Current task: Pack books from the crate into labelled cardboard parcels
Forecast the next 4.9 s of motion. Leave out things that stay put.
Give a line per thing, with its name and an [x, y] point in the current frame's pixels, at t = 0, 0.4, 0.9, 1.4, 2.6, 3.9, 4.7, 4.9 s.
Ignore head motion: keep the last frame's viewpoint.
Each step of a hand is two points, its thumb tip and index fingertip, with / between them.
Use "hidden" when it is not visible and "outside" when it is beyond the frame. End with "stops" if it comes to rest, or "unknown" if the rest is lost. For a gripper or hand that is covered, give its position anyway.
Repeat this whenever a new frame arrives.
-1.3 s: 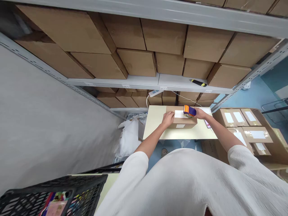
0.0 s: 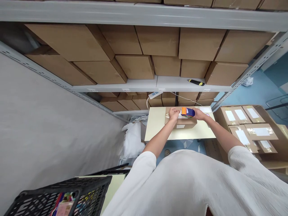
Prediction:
orange and blue tape dispenser: [188, 112] [184, 110] [183, 110] [181, 111] [180, 112] [208, 114] [199, 116] [202, 113]
left hand: [180, 111]/[176, 108] [174, 110]/[170, 107] [162, 113]/[157, 110] [161, 114]/[156, 112] [171, 119]/[170, 108] stops
right hand: [189, 118]/[191, 113] [186, 116]/[187, 111] [186, 115]/[188, 110] [184, 115]/[185, 111] [184, 116]/[183, 111] [214, 118]/[214, 114] [204, 118]/[202, 113] [205, 118]/[205, 112]

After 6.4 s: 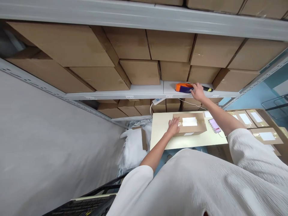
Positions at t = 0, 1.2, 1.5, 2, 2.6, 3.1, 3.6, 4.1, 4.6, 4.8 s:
white adhesive label: [208, 114] [208, 114] [206, 113] [206, 112] [211, 109] [214, 110] [212, 108] [210, 109] [200, 113] [197, 116]
left hand: [179, 128]/[181, 117] [211, 120]/[209, 115] [207, 121]/[206, 118] [207, 121]/[206, 118] [210, 112]/[210, 112] [210, 113]/[211, 113] [205, 109]/[206, 110] [207, 108]/[203, 104] [193, 110]/[189, 108] [190, 116]/[187, 111]
right hand: [190, 92]/[189, 84] [212, 115]/[210, 114] [204, 114]/[205, 114] [204, 114]/[205, 113] [211, 111]/[211, 112] [219, 112]/[218, 113] [224, 113]/[223, 113] [214, 115]/[213, 111] [205, 114]/[205, 113] [201, 117]/[201, 116]

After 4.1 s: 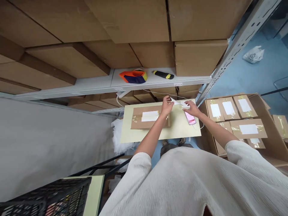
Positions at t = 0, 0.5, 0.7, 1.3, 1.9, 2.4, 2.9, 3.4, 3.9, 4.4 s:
taped cardboard parcel: [150, 117] [150, 117] [150, 117] [150, 117] [150, 117] [150, 117] [151, 120] [154, 122] [177, 134] [218, 164]
white adhesive label: [177, 103] [155, 111] [150, 115] [148, 118] [149, 118] [148, 120] [149, 119] [152, 122] [177, 136] [221, 169]
left hand: [173, 102]/[169, 96] [147, 108]/[146, 104] [144, 114]/[142, 108] [142, 118]/[140, 110] [142, 119]/[143, 112] [145, 128]/[147, 118] [143, 130]/[142, 119] [146, 134]/[141, 120] [165, 146]/[164, 129] [200, 169]/[205, 151]
right hand: [183, 109]/[184, 104] [161, 112]/[164, 110] [155, 116]/[158, 113] [157, 117]/[158, 111] [158, 118]/[158, 112] [151, 128]/[154, 117] [155, 126]/[161, 116] [158, 131]/[168, 119] [180, 149]/[196, 139] [215, 182]/[240, 180]

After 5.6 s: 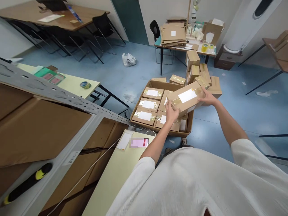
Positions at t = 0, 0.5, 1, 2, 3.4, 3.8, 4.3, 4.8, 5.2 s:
white adhesive label: [187, 95] [191, 93] [185, 99] [184, 102] stops
left hand: [178, 108]/[172, 98] [189, 107]/[176, 101] [186, 112]/[176, 106] [180, 118]/[180, 112] [152, 165]/[145, 161] [148, 211]/[137, 212] outside outside outside
right hand: [197, 100]/[200, 85] [194, 87]/[195, 77] [188, 95]/[188, 87] [182, 109]/[182, 102] [155, 151]/[151, 152] [147, 191]/[143, 193] outside outside outside

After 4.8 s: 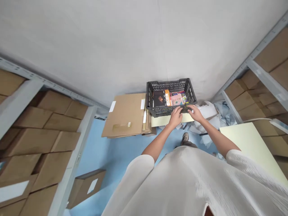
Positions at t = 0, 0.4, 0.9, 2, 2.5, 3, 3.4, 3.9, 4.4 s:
small pink book: [177, 99] [176, 100] [176, 102] [198, 95] [227, 125] [234, 144] [236, 143] [233, 145] [238, 144]
left hand: [181, 114]/[183, 108] [174, 102]/[176, 98] [172, 101]/[174, 99] [189, 94]/[192, 89] [222, 121]/[227, 119] [234, 144]/[239, 143] [235, 140]/[238, 139] stops
right hand: [188, 110]/[185, 107] [182, 96]/[180, 95] [178, 102]/[178, 100] [204, 94]/[208, 94] [236, 130]/[238, 128] [245, 150]/[247, 148] [247, 153]/[247, 152] [239, 152]/[239, 151] [242, 152]/[243, 151]

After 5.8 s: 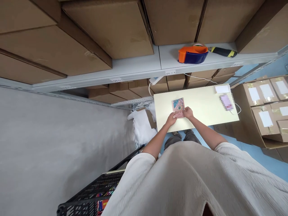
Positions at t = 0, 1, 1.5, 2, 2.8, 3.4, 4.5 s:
small pink book: [179, 107] [173, 110] [173, 109] [178, 107] [170, 110] [162, 103] [161, 103]
left hand: [176, 118]/[177, 113] [170, 114]/[169, 109] unknown
right hand: [183, 111]/[184, 110] [178, 115]/[176, 113] [179, 114]/[179, 111] [180, 111]/[182, 110] [179, 123]/[175, 119] [169, 118]/[166, 111] [199, 65]/[198, 58]

